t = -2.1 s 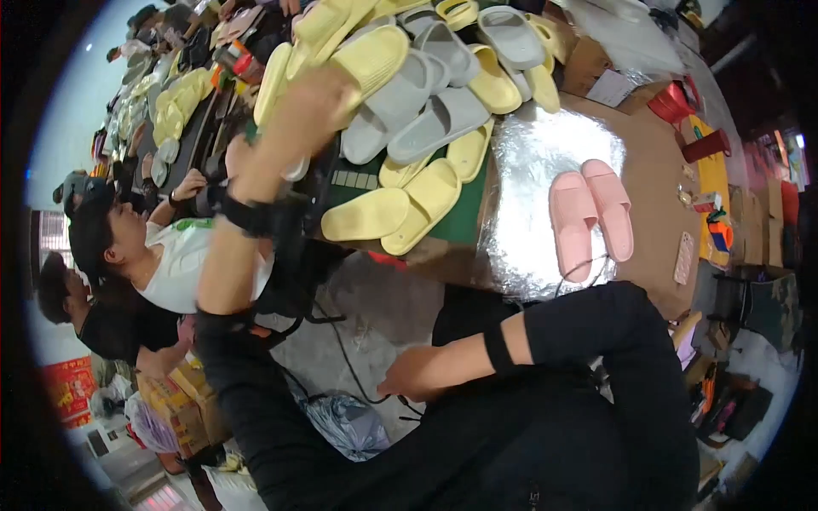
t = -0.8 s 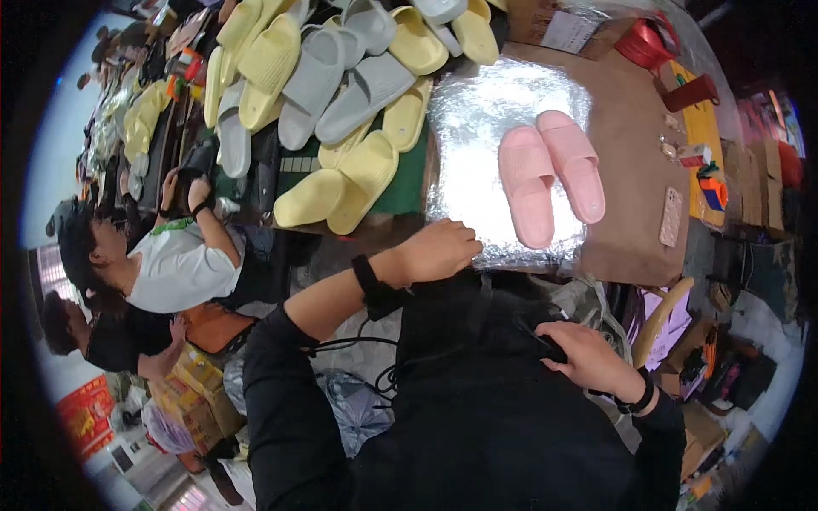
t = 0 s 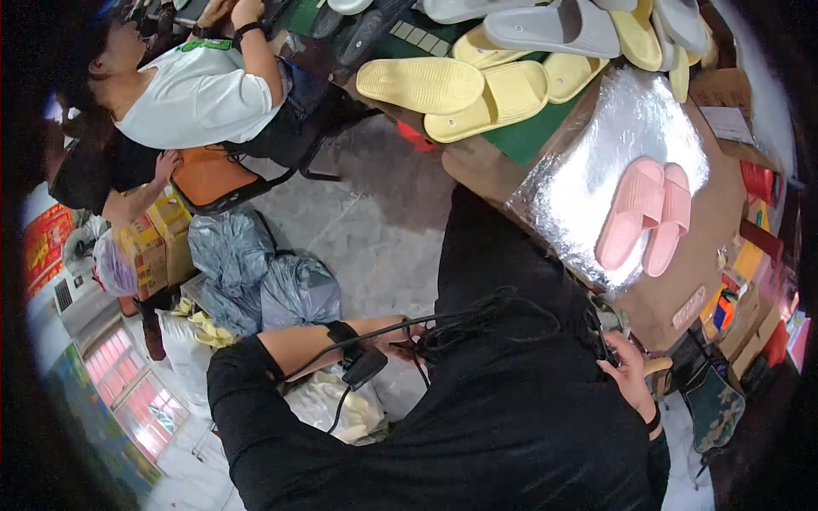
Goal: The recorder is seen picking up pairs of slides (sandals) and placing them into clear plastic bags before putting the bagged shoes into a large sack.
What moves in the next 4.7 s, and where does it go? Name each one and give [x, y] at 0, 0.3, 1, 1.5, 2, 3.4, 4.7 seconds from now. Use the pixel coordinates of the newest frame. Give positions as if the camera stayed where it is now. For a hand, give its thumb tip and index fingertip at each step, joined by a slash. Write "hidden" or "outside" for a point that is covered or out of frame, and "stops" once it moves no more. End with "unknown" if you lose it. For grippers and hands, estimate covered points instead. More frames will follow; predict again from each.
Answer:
pair of pink slides: [647, 215] [647, 215] [647, 215] [647, 215] [645, 206] [616, 264] [639, 190]
left hand: [420, 352]/[430, 350] [411, 331]/[418, 331] [554, 111]/[564, 111] [618, 197]/[620, 192] [561, 218]/[579, 211] [606, 203]/[625, 203] [587, 240]/[619, 237]
right hand: [597, 365]/[603, 337] [596, 367]/[603, 339] [420, 296]/[434, 221] [471, 275]/[485, 258] [627, 209]/[631, 194] [620, 280]/[623, 273] [609, 227]/[626, 209]

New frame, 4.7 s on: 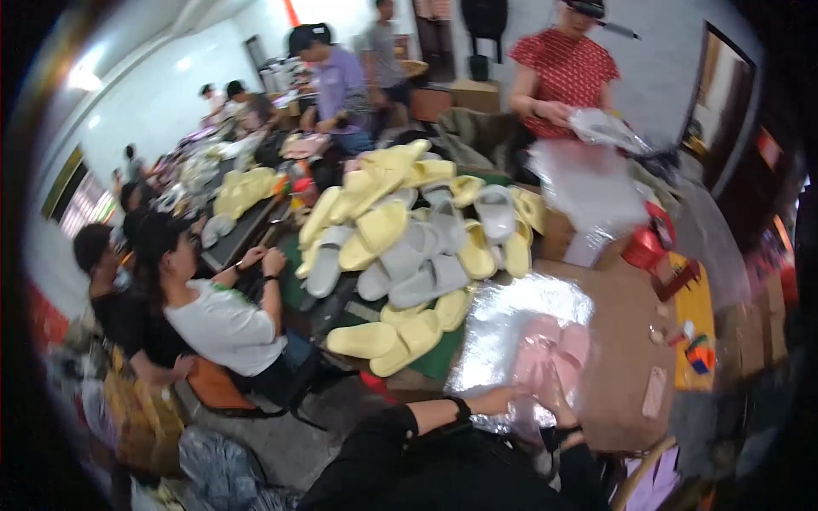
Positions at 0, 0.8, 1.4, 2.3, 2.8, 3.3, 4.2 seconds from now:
pair of pink slides: [551, 354] [630, 336] [618, 346] stops
pair of yellow slides: [386, 341] [386, 341] [386, 341] [386, 341] [395, 341] [410, 346] [521, 364]
clear plastic bag: [547, 364] [629, 344] [615, 361] stops
left hand: [508, 406]/[533, 391] [539, 409]/[541, 406] [545, 398]/[561, 385] [490, 403]/[502, 398] [389, 354]/[391, 324] [379, 355]/[395, 335] [533, 331]/[556, 332]
right hand: [526, 390]/[536, 371] [580, 326]/[582, 311] [550, 297]/[556, 285] [473, 298]/[471, 293] [447, 377]/[448, 375] [434, 372]/[438, 367] [546, 364]/[555, 352]

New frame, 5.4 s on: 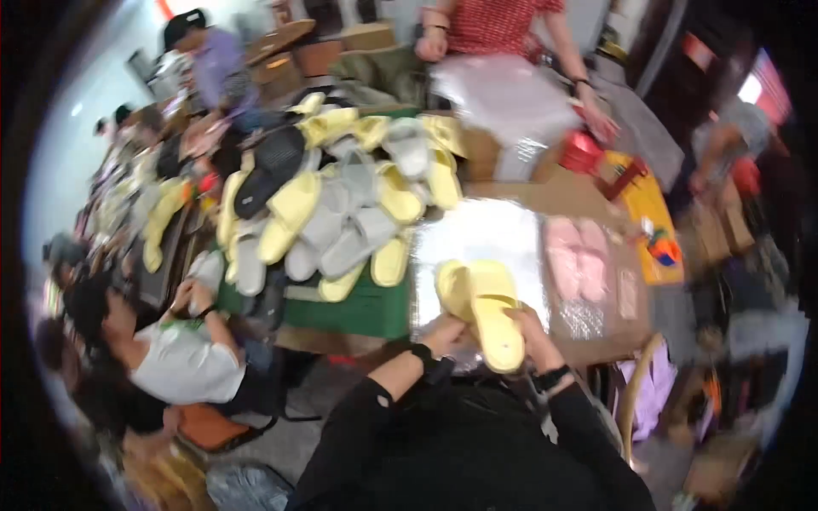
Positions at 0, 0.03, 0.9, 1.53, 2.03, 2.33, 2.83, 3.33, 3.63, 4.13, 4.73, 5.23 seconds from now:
pair of yellow slides: [483, 307] [488, 308] [501, 295] [518, 327] [513, 376] [503, 373] [503, 354] [491, 355] [494, 367] [520, 364] [516, 379] [543, 352]
left hand: [473, 328]/[477, 324] [472, 326]/[476, 322] [460, 338]/[463, 326] [466, 355]/[478, 338] [457, 320]/[478, 299] [456, 305]/[472, 287] [471, 315]/[467, 297] [460, 314]/[461, 304] [459, 312]/[468, 305] [471, 321]/[477, 313] [495, 310]/[502, 305] [501, 306]/[498, 289]
right hand: [512, 312]/[507, 306] [511, 314]/[507, 309] [498, 310]/[505, 306] [526, 336]/[522, 320] [525, 385]/[516, 373] [520, 383]/[512, 372] [517, 373]/[509, 361] [500, 372]/[508, 373] [491, 385]/[499, 386] [525, 373]/[527, 360] [520, 383]/[514, 377] [535, 346]/[537, 339]

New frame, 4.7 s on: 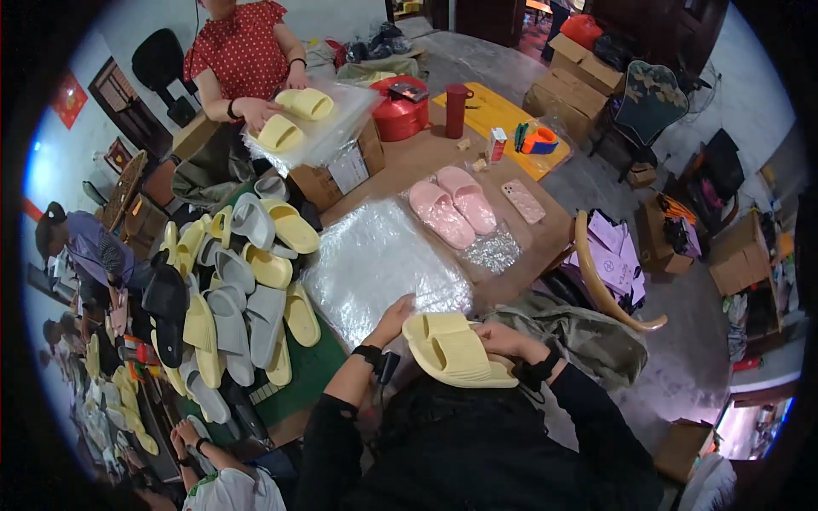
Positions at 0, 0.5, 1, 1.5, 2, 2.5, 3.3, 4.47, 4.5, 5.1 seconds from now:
pair of yellow slides: [456, 349] [463, 310] [451, 287] [428, 281] [438, 190] [419, 195] stops
clear plastic bag: [387, 281] [381, 281] [396, 272] [429, 287] [449, 208] [428, 201] stops
left hand: [409, 304]/[414, 296] [409, 298]/[399, 286] [440, 309]/[431, 285] [481, 339]/[484, 315] [447, 304]/[450, 288] [276, 309]/[350, 316] [167, 362]/[167, 375] [332, 375]/[353, 353] [337, 379]/[356, 356] [240, 345]/[216, 340]
right hand: [470, 347]/[463, 345] [460, 309]/[459, 302] [445, 319]/[443, 309] [429, 306]/[431, 298] [467, 209]/[468, 204] [406, 386]/[392, 380] [321, 411]/[314, 410] [254, 368]/[249, 366] [257, 366]/[253, 365] [341, 358]/[341, 360]

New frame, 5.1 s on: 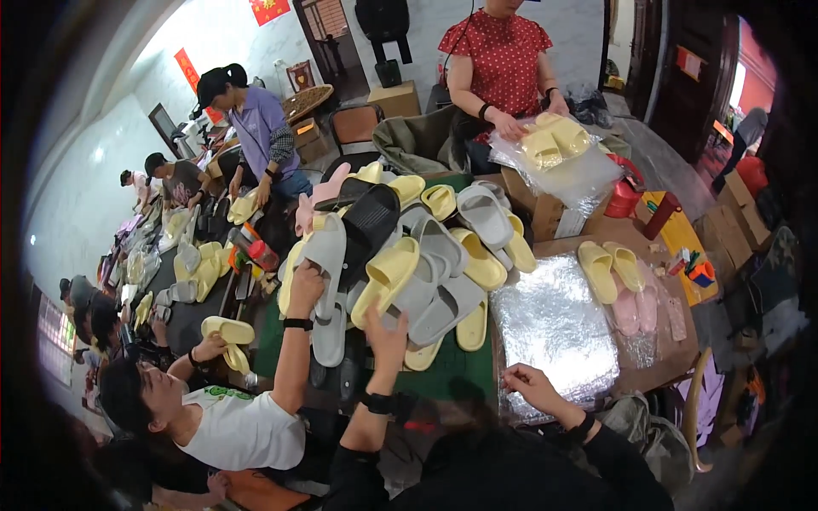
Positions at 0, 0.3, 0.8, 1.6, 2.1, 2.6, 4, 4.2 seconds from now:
pair of grey slides: [322, 259] [322, 259] [334, 257] [413, 214] [535, 298] [572, 327] [550, 339] [552, 339]
left hand: [405, 316]/[379, 297] [361, 287]/[328, 264] [368, 269]/[361, 236] [452, 241]/[451, 206] [582, 347]/[585, 300] [594, 374]/[596, 334] [527, 402]/[536, 390] [524, 404]/[533, 393]
right hand: [508, 377]/[503, 378] [500, 390]/[496, 389] [518, 395]/[514, 394] [541, 384]/[537, 379] [592, 330]/[571, 297] [581, 345]/[580, 321] [570, 344]/[588, 319] [555, 358]/[564, 335]

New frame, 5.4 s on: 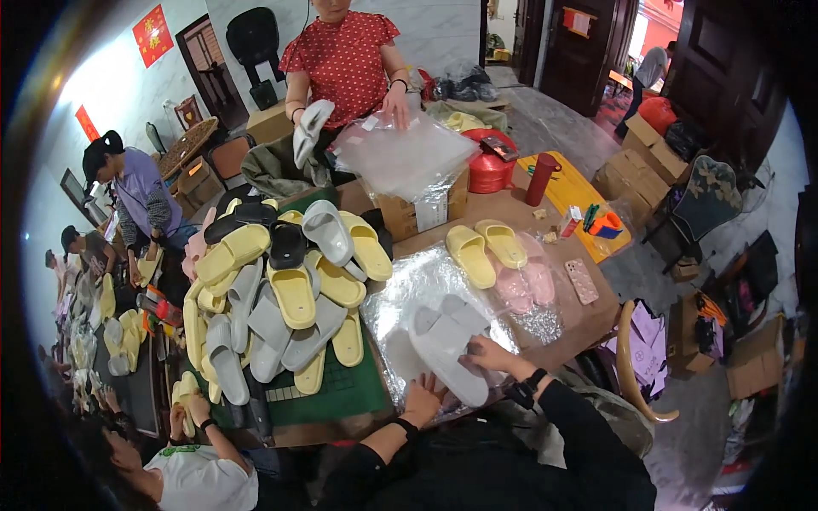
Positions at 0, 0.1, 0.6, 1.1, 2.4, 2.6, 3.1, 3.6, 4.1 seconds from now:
pair of grey slides: [450, 345] [460, 362] [484, 404] [496, 409] [502, 364] [477, 355] [441, 331] [426, 337] [425, 337]
clear plastic bag: hidden hidden hidden [440, 329] [448, 344] [452, 344] [439, 340] [427, 343] [432, 342]
left hand: [443, 400]/[443, 386] [445, 404]/[443, 385] [437, 398]/[434, 377] [442, 388]/[438, 362] [469, 380]/[471, 359] [473, 385]/[480, 363] [473, 391]/[482, 368] [454, 362]/[452, 338] [445, 359]/[443, 334]
right hand: [461, 354]/[462, 345] [475, 371]/[470, 362] [498, 402]/[485, 399] [513, 407]/[500, 404] [482, 382]/[485, 373] [470, 366]/[471, 358] [438, 338]/[441, 328] [483, 359]/[481, 337] [494, 356]/[490, 357]

